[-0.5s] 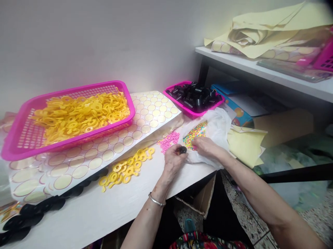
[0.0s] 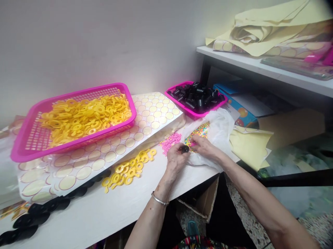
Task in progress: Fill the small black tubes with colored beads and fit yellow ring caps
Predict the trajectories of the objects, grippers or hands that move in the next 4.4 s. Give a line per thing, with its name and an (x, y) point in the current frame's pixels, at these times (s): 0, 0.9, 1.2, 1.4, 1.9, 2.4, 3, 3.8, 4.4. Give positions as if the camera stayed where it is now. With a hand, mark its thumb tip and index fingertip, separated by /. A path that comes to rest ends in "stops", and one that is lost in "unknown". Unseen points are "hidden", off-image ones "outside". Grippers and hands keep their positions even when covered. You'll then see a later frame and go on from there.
small black tube: (184, 149) (188, 150) (169, 168) (166, 172) stops
left hand: (188, 154)/(188, 149) (193, 155)/(191, 148) (173, 172)/(171, 164) (169, 177)/(167, 169) stops
right hand: (193, 147)/(191, 146) (197, 145)/(195, 147) (185, 148)/(182, 149) (163, 155)/(159, 157) (171, 154)/(170, 155) (169, 155)/(169, 157) (177, 158)/(178, 161) (177, 157)/(175, 156) (180, 162)/(178, 162)

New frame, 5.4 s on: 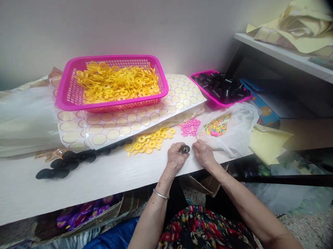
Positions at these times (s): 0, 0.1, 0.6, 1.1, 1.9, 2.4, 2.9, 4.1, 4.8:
right hand: (195, 147)/(193, 150) (195, 146)/(192, 148) (189, 148)/(187, 152) (190, 148)/(188, 150) (200, 138)/(199, 142) (198, 146)/(195, 147) (193, 145)/(193, 147) (191, 149)/(187, 152) (184, 137)/(183, 138)

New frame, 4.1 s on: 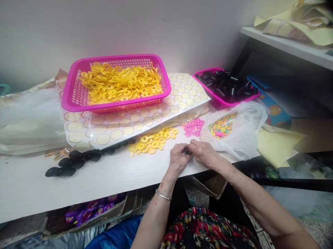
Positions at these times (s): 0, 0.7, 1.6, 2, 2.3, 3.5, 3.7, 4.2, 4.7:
small black tube: (187, 151) (188, 151) (188, 151) (189, 151) (189, 151) (191, 154) stops
left hand: (190, 154)/(191, 149) (189, 154)/(190, 148) (189, 155)/(190, 147) (191, 155)/(189, 147) (190, 154)/(189, 146) (191, 146)/(191, 149) (191, 147)/(190, 150) (195, 144)/(191, 149) (194, 144)/(190, 154)
right hand: (194, 150)/(190, 152) (187, 137)/(186, 138) unknown

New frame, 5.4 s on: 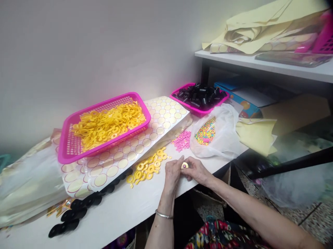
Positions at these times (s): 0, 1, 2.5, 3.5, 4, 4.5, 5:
small black tube: (185, 167) (221, 221) (223, 230) (216, 189) hidden hidden hidden
small black tube: (108, 189) (108, 189) (108, 189) (108, 189) (106, 193) (106, 191) (102, 204)
yellow ring cap: (185, 165) (220, 216) (224, 229) (218, 192) hidden hidden hidden
left hand: (183, 157)/(184, 167) (227, 234)/(227, 222) (232, 231)/(231, 225) (190, 219)/(190, 199) (109, 197)/(104, 197) (112, 187)/(109, 193) (110, 197)/(99, 201)
right hand: (181, 170)/(184, 166) (230, 239)/(206, 203) outside/(223, 220) (218, 203)/(214, 194) (218, 196)/(218, 199) (207, 143)/(205, 144) (203, 141)/(201, 139)

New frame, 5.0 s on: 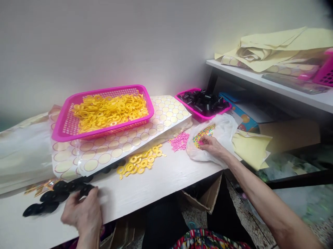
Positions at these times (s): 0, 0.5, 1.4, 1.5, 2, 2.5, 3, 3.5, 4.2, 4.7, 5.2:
small black tube: (86, 190) (172, 161) (197, 143) (193, 143) (194, 143) (191, 143) (195, 146) (193, 148) (174, 161) (164, 167) (163, 167)
left hand: (97, 185)/(84, 187) (175, 167)/(171, 159) (197, 150)/(197, 145) (195, 150)/(194, 145) (195, 149)/(194, 146) (193, 150)/(193, 145) (197, 152)/(198, 148) (195, 155)/(195, 149) (177, 167)/(177, 160) (169, 172)/(166, 165) (168, 171)/(166, 165)
right hand: (200, 145)/(198, 143) (200, 144)/(199, 146) (202, 142)/(201, 143) (202, 143)/(202, 146) (200, 145)/(199, 143) (197, 145)/(197, 143) (200, 146)/(197, 148) (200, 144)/(199, 144) (192, 145)/(190, 146) (174, 156)/(172, 157) (169, 153)/(168, 155)

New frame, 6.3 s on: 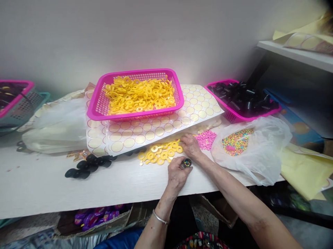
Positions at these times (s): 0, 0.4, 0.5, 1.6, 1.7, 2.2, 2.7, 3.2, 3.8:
right hand: (181, 142)/(179, 143) (181, 142)/(179, 143) (181, 142)/(179, 143) (192, 161)/(189, 162) (198, 153)/(195, 155) (204, 178)/(198, 182) (239, 207)/(237, 216) (200, 143)/(198, 146) (196, 145)/(195, 146)

